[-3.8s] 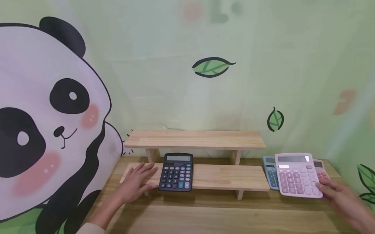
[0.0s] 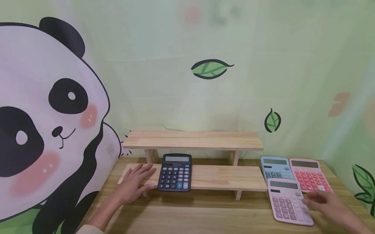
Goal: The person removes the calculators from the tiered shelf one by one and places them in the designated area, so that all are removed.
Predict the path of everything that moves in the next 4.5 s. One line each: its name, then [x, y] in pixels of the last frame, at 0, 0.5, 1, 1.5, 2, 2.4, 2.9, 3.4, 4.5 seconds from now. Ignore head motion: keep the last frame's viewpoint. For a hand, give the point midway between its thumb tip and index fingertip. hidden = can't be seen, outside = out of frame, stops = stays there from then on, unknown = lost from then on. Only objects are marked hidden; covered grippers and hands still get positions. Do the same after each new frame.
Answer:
right hand: [290, 192] [261, 178] [217, 185] [191, 186] [185, 185] stops

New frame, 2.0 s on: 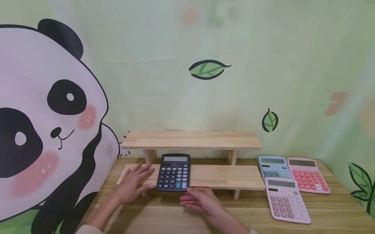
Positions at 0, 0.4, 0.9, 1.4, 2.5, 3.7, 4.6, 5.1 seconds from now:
black calculator: [174, 172] [174, 172] [174, 172] [174, 172] [174, 172] [174, 172] [178, 176] [180, 177]
right hand: [184, 185] [184, 182] [182, 183] [183, 182] [182, 183] [183, 183] [189, 187] [191, 188]

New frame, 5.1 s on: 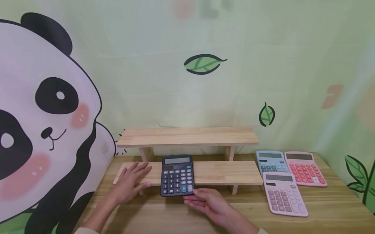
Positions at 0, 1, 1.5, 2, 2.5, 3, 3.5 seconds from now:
black calculator: [178, 175] [177, 175] [177, 182] [177, 183] [195, 167] [219, 162] [238, 167]
right hand: [189, 186] [187, 176] [188, 181] [187, 182] [205, 167] [227, 162] [246, 167]

